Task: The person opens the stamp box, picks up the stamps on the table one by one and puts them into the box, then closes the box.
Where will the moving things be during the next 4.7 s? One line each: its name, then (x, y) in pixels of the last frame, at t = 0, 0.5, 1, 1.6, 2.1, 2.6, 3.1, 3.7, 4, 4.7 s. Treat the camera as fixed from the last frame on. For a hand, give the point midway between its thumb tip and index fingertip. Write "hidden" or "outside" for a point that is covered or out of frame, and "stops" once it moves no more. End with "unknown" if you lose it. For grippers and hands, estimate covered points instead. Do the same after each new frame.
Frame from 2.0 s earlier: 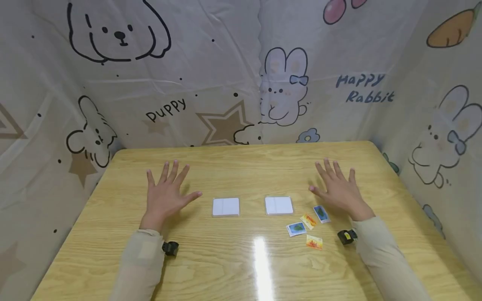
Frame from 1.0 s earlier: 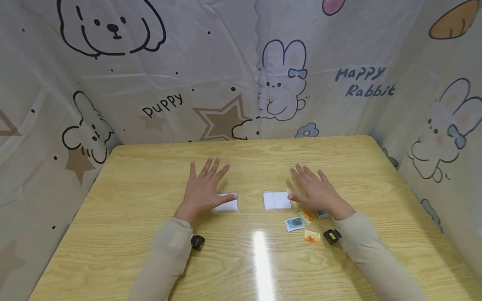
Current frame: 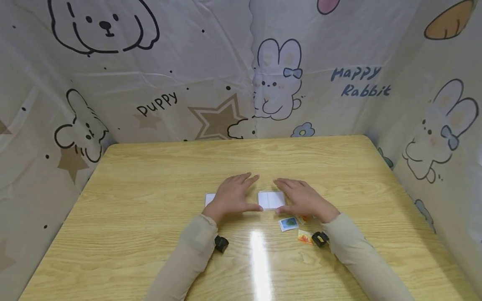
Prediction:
clear plastic box lid: (271, 200) (271, 200) (272, 200) (272, 198) (273, 193) (276, 182) (275, 177) stops
right hand: (273, 194) (273, 197) (274, 199) (273, 199) (279, 193) (279, 180) (278, 176) (277, 176) (278, 174) (278, 171)

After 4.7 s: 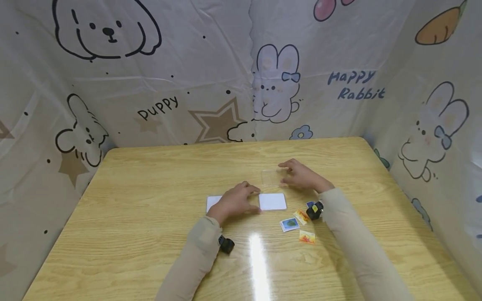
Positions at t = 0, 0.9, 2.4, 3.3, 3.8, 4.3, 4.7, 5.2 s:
clear plastic box lid: (214, 201) (214, 201) (219, 203) (218, 199) (217, 182) (217, 178) stops
left hand: (261, 199) (229, 193) (210, 202) stops
right hand: (278, 172) (247, 189) (225, 202) (226, 196) (224, 181) (223, 176) stops

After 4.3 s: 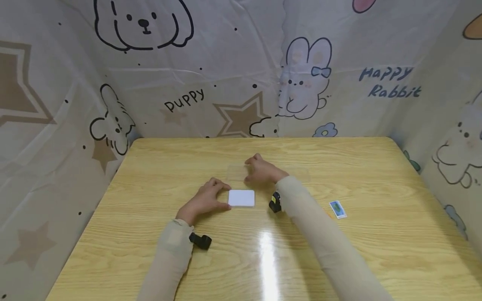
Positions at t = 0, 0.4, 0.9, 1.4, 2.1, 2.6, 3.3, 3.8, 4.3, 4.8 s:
left hand: (232, 196) (231, 196) (232, 196) (231, 196) (253, 187) (274, 189) (286, 195) stops
right hand: (245, 171) (244, 170) (245, 168) (257, 161) (293, 179) (313, 195) (313, 217) (314, 219) stops

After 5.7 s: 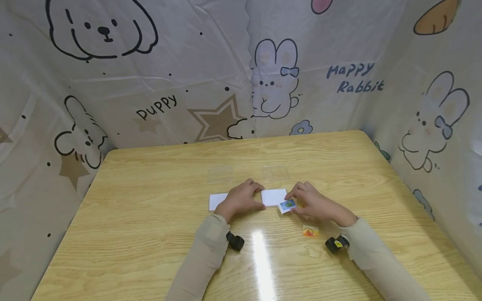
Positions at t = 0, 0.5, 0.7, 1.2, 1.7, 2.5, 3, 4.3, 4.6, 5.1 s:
blue and green stamp: (287, 206) (276, 197) (273, 196) (270, 195) (270, 194) (267, 197) stops
right hand: (286, 204) (276, 196) (273, 194) (271, 193) (273, 194) (269, 194) (269, 193) (313, 197) stops

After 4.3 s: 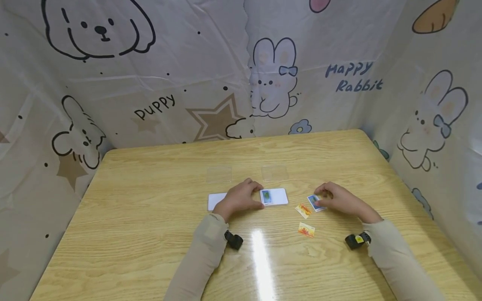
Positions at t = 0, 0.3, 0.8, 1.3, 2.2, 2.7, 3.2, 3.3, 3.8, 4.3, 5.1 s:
blue and green stamp: (316, 203) (315, 203) (316, 204) (316, 203) (315, 204) (316, 204) (316, 204) (316, 204) (316, 206) (314, 205) (297, 192)
right hand: (312, 197) (313, 194) (313, 196) (314, 196) (312, 196) (313, 197) (312, 197) (312, 197) (313, 197) (312, 195) (300, 186)

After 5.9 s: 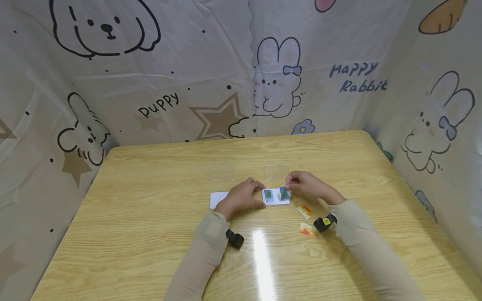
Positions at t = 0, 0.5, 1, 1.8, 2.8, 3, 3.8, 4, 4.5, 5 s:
left hand: (265, 196) (265, 196) (265, 196) (265, 195) (265, 196) (265, 195) (237, 193) (229, 194) (216, 197) (214, 198)
right hand: (285, 186) (281, 189) (281, 188) (281, 186) (284, 179) (286, 179) (302, 202) (302, 204) (301, 208) (300, 209)

